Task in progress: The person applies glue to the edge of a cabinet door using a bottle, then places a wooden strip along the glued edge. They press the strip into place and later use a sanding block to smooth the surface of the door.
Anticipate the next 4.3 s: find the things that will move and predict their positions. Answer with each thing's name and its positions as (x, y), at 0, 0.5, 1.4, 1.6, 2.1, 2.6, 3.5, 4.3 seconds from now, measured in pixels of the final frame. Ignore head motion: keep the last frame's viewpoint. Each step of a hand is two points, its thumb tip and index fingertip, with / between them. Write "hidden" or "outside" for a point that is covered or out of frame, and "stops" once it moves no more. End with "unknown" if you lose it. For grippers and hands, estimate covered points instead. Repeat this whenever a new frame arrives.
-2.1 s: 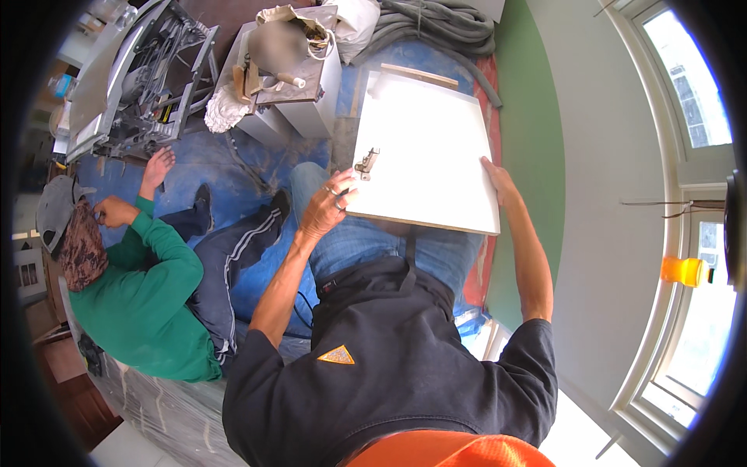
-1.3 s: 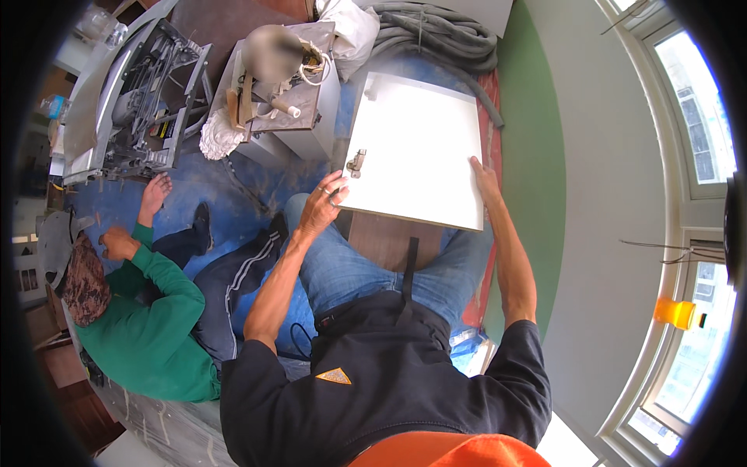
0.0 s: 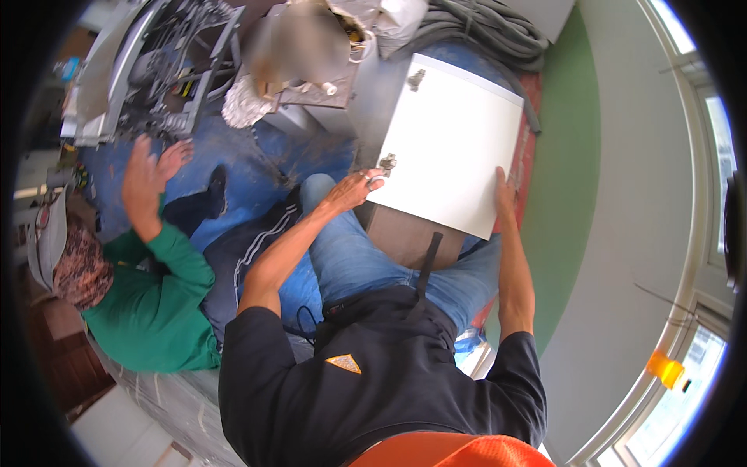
left hand: (364, 186)/(382, 181) (336, 199)/(336, 187) (352, 192)/(350, 184) (353, 193)/(351, 185) (351, 193)/(349, 185) (350, 193)/(348, 186) (397, 179)/(386, 147) (344, 191)/(337, 177)
right hand: (500, 168)/(507, 170) (519, 226)/(523, 226) (503, 227)/(510, 222) (502, 227)/(510, 223) (501, 229)/(509, 223) (501, 229)/(509, 225) (491, 202)/(516, 182) (485, 238)/(507, 232)

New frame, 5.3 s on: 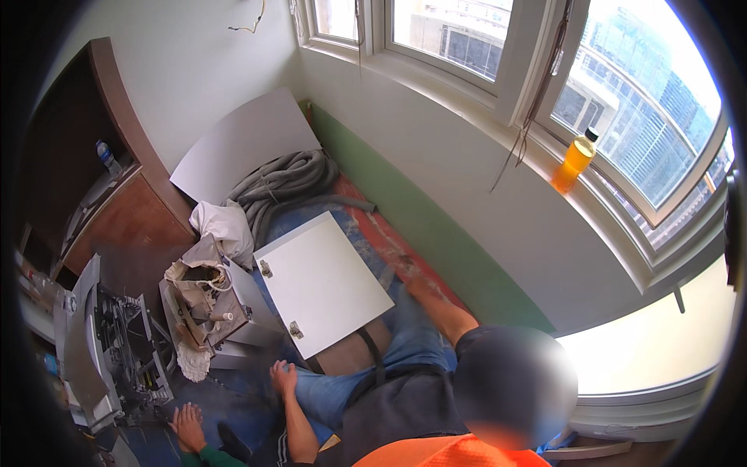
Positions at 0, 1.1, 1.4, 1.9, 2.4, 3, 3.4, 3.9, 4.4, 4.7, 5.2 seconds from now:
left hand: (293, 366)/(286, 363) (296, 369)/(289, 365) (293, 368)/(286, 364) (292, 368)/(285, 364) (292, 368)/(286, 365) (293, 369)/(287, 366) (293, 366)/(288, 363) (292, 367)/(287, 364) (291, 367)/(287, 364) (291, 368)/(287, 365) (316, 337)/(314, 329)
right hand: (404, 277)/(408, 274) (423, 266)/(425, 275) (414, 242)/(401, 252) (398, 248)/(395, 252) (407, 253)/(404, 262) (329, 310)/(321, 292) (361, 285)/(364, 262) (398, 264)/(403, 246) (388, 279)/(391, 263) (346, 306)/(341, 288) (355, 281)/(355, 260)

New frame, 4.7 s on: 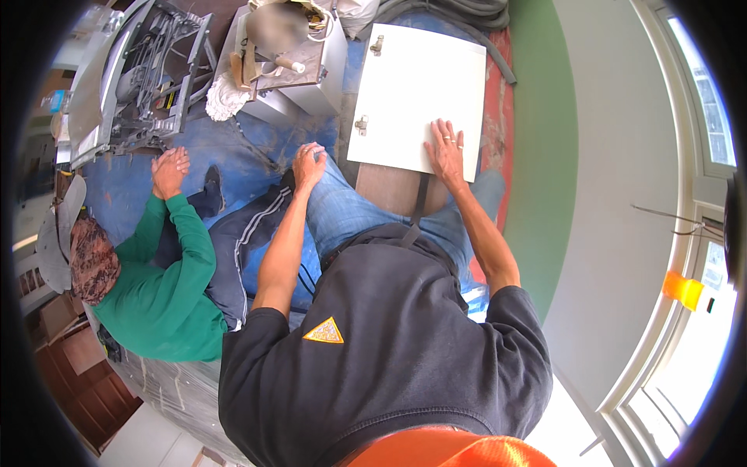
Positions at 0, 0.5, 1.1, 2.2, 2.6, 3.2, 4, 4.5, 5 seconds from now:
left hand: (323, 155)/(321, 149) (377, 148)/(382, 139) (411, 141)/(411, 128) stops
right hand: (428, 141)/(438, 122) (455, 127)/(472, 111) unknown

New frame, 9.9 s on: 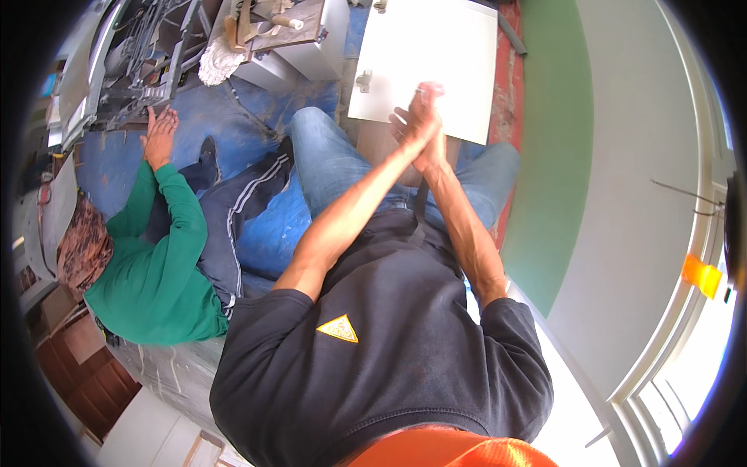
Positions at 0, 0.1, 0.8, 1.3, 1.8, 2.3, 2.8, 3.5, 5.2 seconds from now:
left hand: (396, 97)/(417, 83) (404, 111)/(419, 91) (314, 108)/(313, 100) (343, 107)/(338, 102) (346, 109)/(343, 108) (346, 108)/(344, 108) (348, 107)/(345, 106) (347, 107)/(345, 109) (347, 100)/(344, 101)
right hand: (439, 110)/(414, 106) (453, 106)/(421, 99) (537, 142)/(531, 138) (527, 145)/(522, 142) stops

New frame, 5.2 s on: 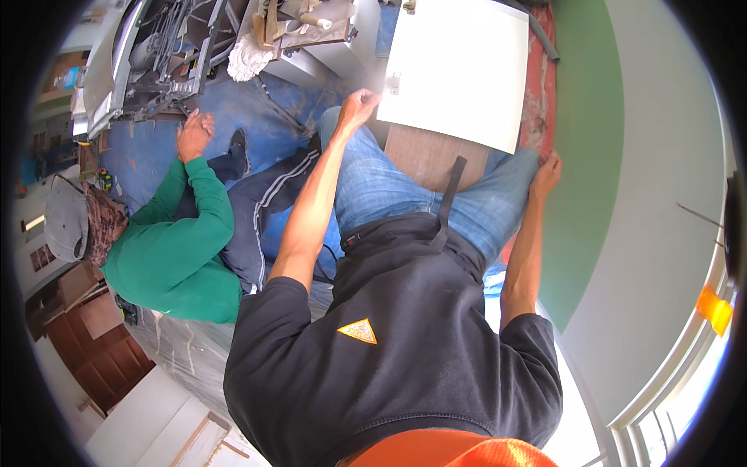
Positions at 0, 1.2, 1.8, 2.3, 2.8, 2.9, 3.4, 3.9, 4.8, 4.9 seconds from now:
white cabinet door with hinges: (456, 70) (458, 60) (493, 43) (454, 68) (446, 71) (446, 71) (450, 77) (453, 79) (452, 67) (450, 69)
left hand: (378, 98)/(375, 99) (405, 42)/(400, 47) (439, 64)/(438, 66) (447, 129)/(446, 135) (446, 129)/(448, 135) (446, 129)/(446, 135) (440, 130)/(438, 138) (446, 125)/(444, 123) (353, 59)/(354, 57) (321, 44)/(324, 42)
right hand: (555, 152)/(549, 150) (525, 85)/(525, 91) (571, 12)/(574, 27) (490, 9)/(500, 19) (473, 14)/(479, 17) (474, 15)/(480, 18) (543, 122)/(546, 118) (512, 144)/(516, 149) (505, 146)/(494, 148) (507, 147)/(496, 150)

